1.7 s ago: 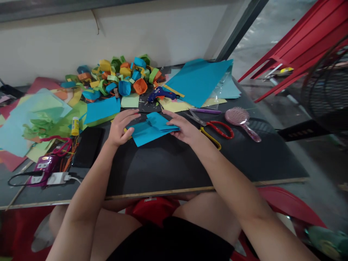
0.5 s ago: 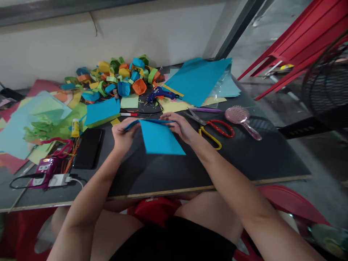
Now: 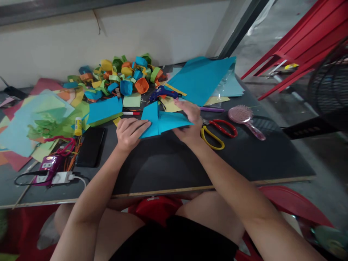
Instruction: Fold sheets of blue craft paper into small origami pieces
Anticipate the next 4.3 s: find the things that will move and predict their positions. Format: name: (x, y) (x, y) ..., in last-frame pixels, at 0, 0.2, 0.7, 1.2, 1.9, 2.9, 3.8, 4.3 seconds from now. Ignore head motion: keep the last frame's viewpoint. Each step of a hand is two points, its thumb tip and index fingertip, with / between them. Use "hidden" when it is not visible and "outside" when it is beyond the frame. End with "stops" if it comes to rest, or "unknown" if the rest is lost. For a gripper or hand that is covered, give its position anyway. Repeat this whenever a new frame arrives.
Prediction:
stack of blue paper squares: (159, 122) (163, 126) (162, 123) (152, 124) (156, 129) (151, 129) (154, 130) (156, 130)
left hand: (146, 130)/(152, 124) (151, 133)/(152, 126) (150, 131)/(153, 129) (143, 128)/(150, 124) (150, 132)/(156, 130) (139, 115)/(143, 121) unknown
right hand: (168, 125)/(170, 110) (171, 124)/(166, 123) (171, 122)/(167, 124) (160, 134)/(161, 132) (157, 125)/(164, 135) (150, 136)/(156, 138) (151, 136)/(159, 145) (152, 138)/(158, 145)

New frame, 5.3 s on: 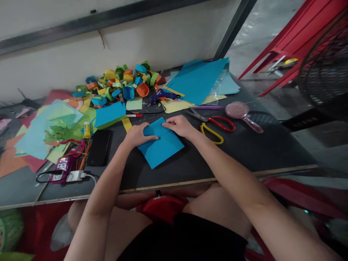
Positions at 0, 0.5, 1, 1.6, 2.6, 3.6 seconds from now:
stack of blue paper squares: (161, 143) (156, 134) (156, 135) (156, 140) (155, 137) (158, 139)
left hand: (157, 138)/(150, 128) (138, 116)/(137, 121) (143, 118)/(138, 127) (148, 121)/(142, 130) (145, 119)/(138, 129) (71, 113)/(92, 119)
right hand: (160, 125)/(170, 130) (166, 116)/(171, 124) (165, 125)/(170, 128) (163, 126)/(166, 130) (172, 109)/(168, 120) (166, 120)/(167, 123)

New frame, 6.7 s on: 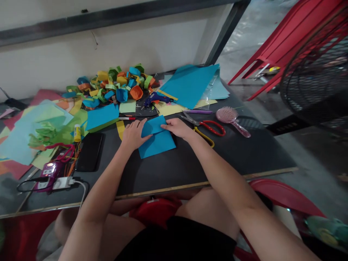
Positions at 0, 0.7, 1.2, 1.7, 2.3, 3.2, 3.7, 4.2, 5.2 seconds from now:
left hand: (151, 134)/(146, 118) (154, 136)/(143, 126) (154, 136)/(143, 126) (153, 135)/(143, 123) (153, 135)/(143, 125) (155, 136)/(146, 125) (95, 109)/(54, 104) (121, 121)/(108, 111) (132, 119)/(133, 114)

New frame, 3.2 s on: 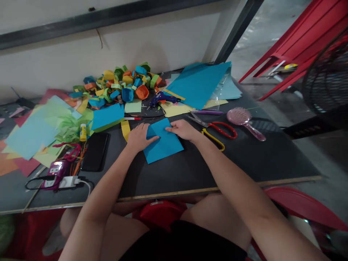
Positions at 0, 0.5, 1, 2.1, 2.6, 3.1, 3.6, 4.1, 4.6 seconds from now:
left hand: (160, 137)/(151, 125) (100, 109)/(60, 103) (126, 121)/(113, 110) (137, 119)/(139, 114) (85, 105)/(67, 93) (37, 140)/(15, 137) (33, 139)/(5, 141) (139, 116)/(121, 100) (164, 134)/(154, 113)
right hand: (163, 129)/(176, 131) (164, 128)/(174, 131) (164, 128)/(172, 132) (163, 128)/(168, 132) (164, 128)/(173, 131) (164, 128)/(174, 131) (165, 127)/(173, 131) (164, 127)/(173, 131) (163, 126)/(170, 131)

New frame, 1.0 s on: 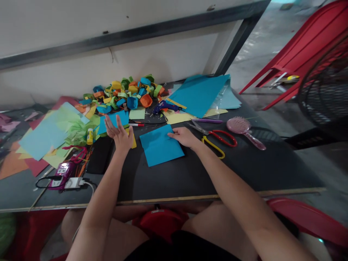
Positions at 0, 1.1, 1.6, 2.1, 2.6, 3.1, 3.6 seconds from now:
left hand: (131, 126)/(119, 116) (141, 124)/(143, 119) (95, 110)/(80, 100) (51, 140)/(32, 137) (47, 139)/(24, 140) (143, 122)/(127, 107) (166, 139)/(157, 119)

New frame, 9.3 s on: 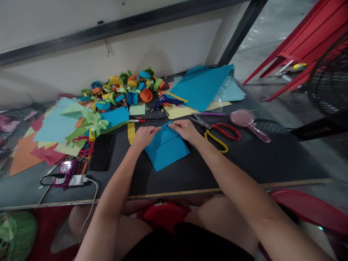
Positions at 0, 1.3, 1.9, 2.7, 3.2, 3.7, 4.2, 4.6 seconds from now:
stack of blue paper squares: (166, 146) (169, 150) (167, 149) (169, 149) (165, 142) stops
left hand: (160, 128)/(151, 138) (160, 131)/(157, 137) (157, 131)/(154, 137) (158, 132)/(156, 134) (163, 137)/(157, 122) (162, 135)/(159, 122) stops
right hand: (168, 125)/(174, 132) (172, 132)/(171, 133) (163, 133)/(161, 133) (176, 135)/(174, 133) (163, 121)/(164, 124) (166, 128)/(167, 133) stops

